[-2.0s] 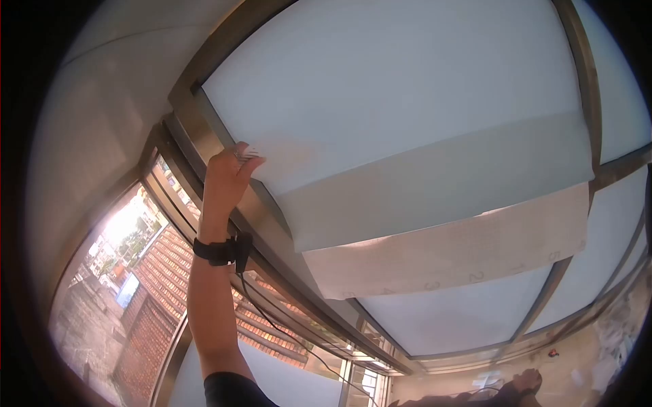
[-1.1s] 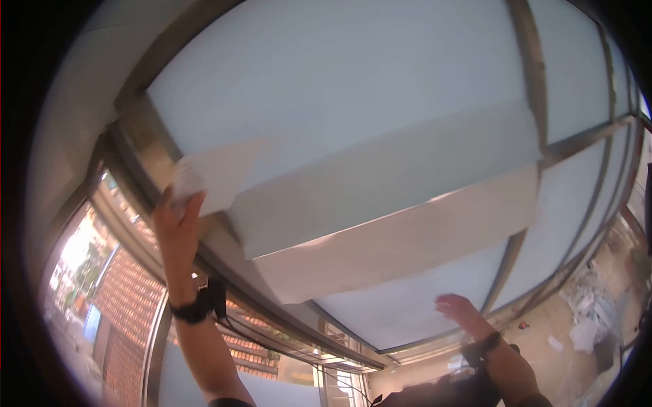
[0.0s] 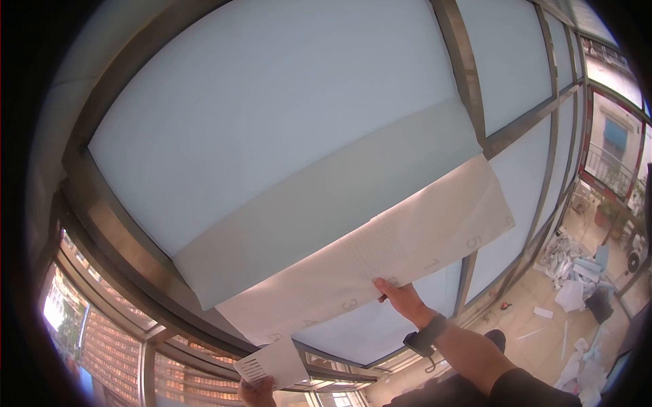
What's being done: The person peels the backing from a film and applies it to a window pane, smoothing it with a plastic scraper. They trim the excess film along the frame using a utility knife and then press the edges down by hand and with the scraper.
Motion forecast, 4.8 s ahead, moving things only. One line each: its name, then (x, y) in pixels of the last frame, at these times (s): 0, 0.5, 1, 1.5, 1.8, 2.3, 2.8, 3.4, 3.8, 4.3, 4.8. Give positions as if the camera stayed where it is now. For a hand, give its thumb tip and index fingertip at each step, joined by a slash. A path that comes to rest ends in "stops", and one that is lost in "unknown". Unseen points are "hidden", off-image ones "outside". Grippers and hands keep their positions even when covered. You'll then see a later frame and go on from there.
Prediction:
white plastic scraper: (272, 365) (271, 366) (256, 359) (250, 107) (339, 130) (395, 118) (429, 65) (462, 84) (469, 92) (297, 124) (183, 208)
white film backing paper: (372, 257) (371, 261) (369, 261) (360, 266) stops
left hand: (267, 374)/(263, 373) (266, 374)/(262, 373) (242, 367)/(235, 362) (228, 123)/(215, 118) (307, 144)/(298, 132) (368, 125)/(359, 108) (412, 71)/(404, 62) (440, 85)/(438, 74) (448, 97)/(446, 90) (272, 137)/(262, 129) (168, 224)/(157, 215)
right hand: (377, 280)/(375, 276) (378, 290)/(378, 290) (384, 301)/(383, 308) (463, 329)/(471, 324) (479, 344)/(493, 337) (483, 345)/(494, 339) (488, 350)/(498, 341) (492, 350)/(501, 342) (488, 350)/(498, 342) (487, 347)/(495, 340) (485, 346)/(492, 338)

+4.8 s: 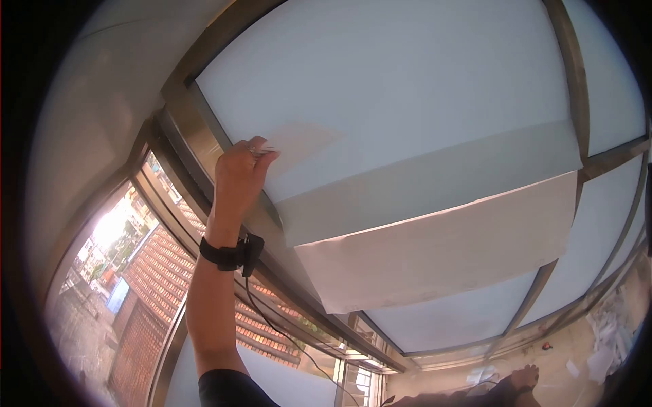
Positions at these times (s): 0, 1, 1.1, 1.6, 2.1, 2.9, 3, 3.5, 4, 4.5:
white plastic scraper: (295, 142) (289, 161) (286, 161) (298, 169) (300, 177) (295, 306) (299, 308) (305, 310) (303, 302) (359, 123)
white film backing paper: (443, 247) (443, 247) (443, 247) (443, 247) (443, 247) (459, 248) (458, 248) (456, 251) (458, 253) (471, 242)
left hand: (277, 153)/(266, 144) (266, 170)/(256, 159) (265, 169)/(256, 159) (275, 174)/(268, 166) (272, 188)/(263, 179) (283, 318)/(281, 312) (286, 318)/(283, 311) (296, 321)/(290, 311) (291, 309)/(286, 306) (330, 142)/(315, 132)
right hand: (516, 374)/(525, 368) (517, 375)/(524, 370) (517, 375)/(524, 370) (516, 374)/(524, 369) (475, 314)/(472, 308) (463, 280)/(466, 271) (463, 278)/(464, 271) (463, 285)/(466, 282) (463, 291)/(465, 288) (464, 323)/(458, 325)

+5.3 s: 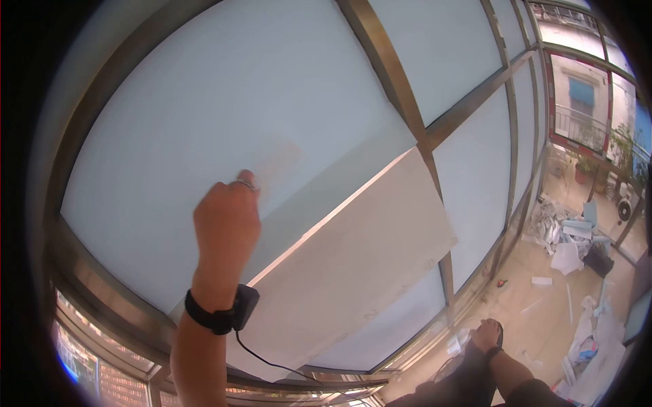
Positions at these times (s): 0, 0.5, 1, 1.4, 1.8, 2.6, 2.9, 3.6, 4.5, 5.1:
white plastic scraper: (273, 168) (334, 145) (361, 95) (382, 102) (364, 82) (379, 118) (249, 140) (161, 279) (171, 288) (245, 388)
white film backing paper: (346, 267) (346, 267) (346, 267) (346, 267) (346, 267) (346, 267) (346, 267) (346, 267) (346, 267) (327, 284)
left hand: (249, 189)/(242, 185) (308, 161)/(303, 150) (340, 109)/(336, 95) (357, 111)/(354, 99) (339, 99)/(338, 85) (344, 129)/(346, 116) (224, 160)/(216, 141) (148, 292)/(139, 285) (156, 297)/(150, 294) (239, 400)/(231, 397)
right hand: (472, 330)/(479, 324) (473, 333)/(484, 324) (472, 331)/(481, 324) (472, 331)/(481, 324) (471, 332)/(480, 326) (467, 339)/(476, 332) (467, 337)/(477, 330) (468, 329)/(475, 321) (456, 324)/(457, 323) (373, 300)/(362, 295)

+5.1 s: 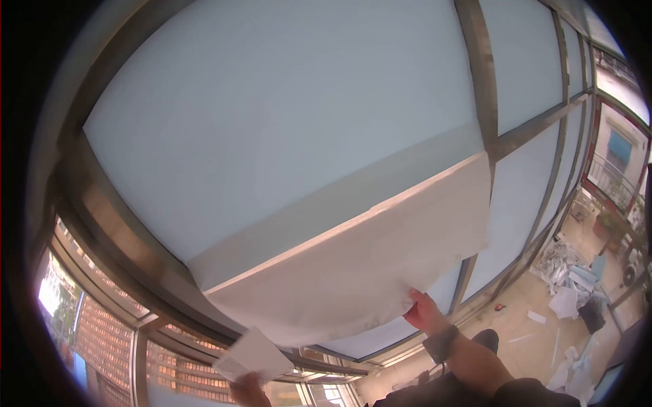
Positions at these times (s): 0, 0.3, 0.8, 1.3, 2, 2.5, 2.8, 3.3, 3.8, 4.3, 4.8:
white plastic scraper: (253, 358) (262, 366) (337, 362) (339, 361) (329, 361) (244, 231) (311, 142) (384, 141) (455, 129) (481, 116) (475, 100)
white film backing paper: (362, 265) (371, 264) (376, 263) (377, 264) (378, 267) (388, 256) stops
left hand: (243, 371)/(234, 366) (263, 379)/(263, 377) (322, 370)/(308, 353) (324, 371)/(313, 353) (319, 368)/(301, 354) (228, 256)/(213, 250) (286, 163)/(277, 155) (358, 159)/(351, 146) (433, 131)/(430, 123) (461, 117)/(458, 104) (457, 107)/(451, 97)
right hand: (408, 290)/(397, 283) (400, 299)/(401, 289) (399, 299)/(398, 299) (401, 303)/(402, 301) (406, 309)/(403, 316) (408, 332)/(410, 333) (431, 341)/(430, 343) (444, 344)/(443, 356) (440, 347)/(438, 350) stops

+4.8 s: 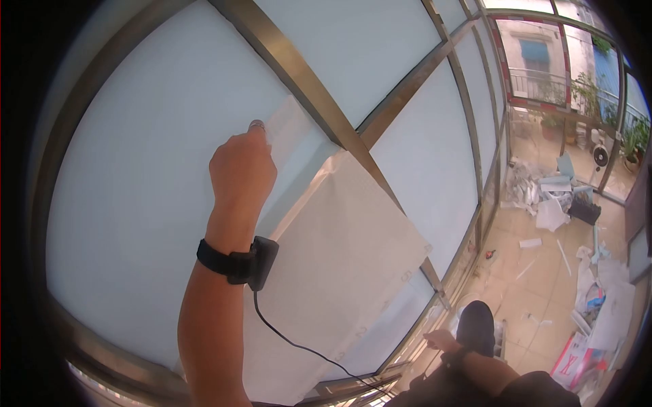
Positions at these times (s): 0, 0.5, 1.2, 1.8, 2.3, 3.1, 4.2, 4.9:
white plastic scraper: (282, 124) (303, 137) (199, 298) (158, 335) (158, 351) (173, 351) (210, 280) (200, 275)
white film backing paper: (328, 275) (328, 275) (328, 275) (328, 275) (328, 275) (311, 303) (339, 290) (339, 290)
left hand: (264, 147)/(257, 139) (279, 156)/(275, 142) (183, 315)/(176, 313) (152, 349)/(146, 347) (148, 358)/(142, 356) (162, 364)/(157, 363) (196, 300)/(192, 298) (185, 298)/(178, 296)
right hand: (425, 341)/(424, 340) (425, 343)/(423, 341) (427, 350)/(425, 342) (427, 340)/(430, 342) (422, 341)/(425, 343) (351, 347)/(355, 343) (356, 343)/(361, 347) (360, 342)/(365, 347)

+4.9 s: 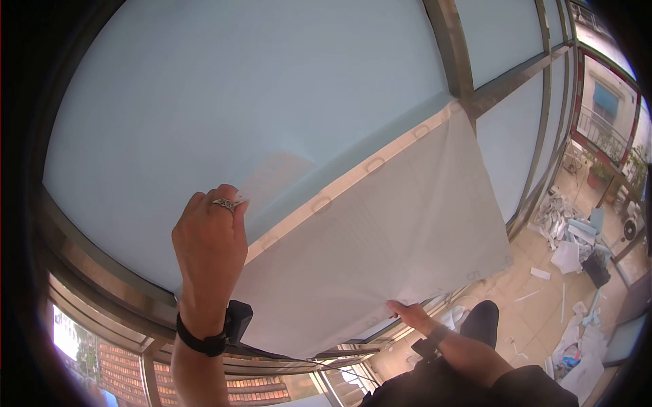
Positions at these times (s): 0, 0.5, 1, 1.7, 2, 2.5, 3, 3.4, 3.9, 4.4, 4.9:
white plastic scraper: (273, 177) (275, 176) (227, 220) (198, 272) (196, 271) (196, 250) (289, 192) (331, 117) (417, 76) (449, 82) (458, 92)
white film backing paper: (377, 244) (391, 281) (418, 312) (398, 362) (398, 362) (398, 362) (398, 362) (398, 362) hidden hidden hidden
left hand: (238, 203)/(230, 198) (243, 204)/(234, 196) (200, 245)/(191, 241) (176, 283)/(170, 279) (174, 282)/(168, 277) (185, 270)/(177, 264) (255, 212)/(253, 212) (300, 143)/(291, 131) (393, 95)/(385, 78) (417, 95)/(421, 77) (429, 93)/(428, 77)
right hand: (389, 305)/(390, 311) (408, 325)/(411, 333) (439, 333)/(436, 337) (442, 339)/(442, 334) (443, 337)/(443, 333) (439, 331)/(438, 334) (441, 328)/(438, 334) stops

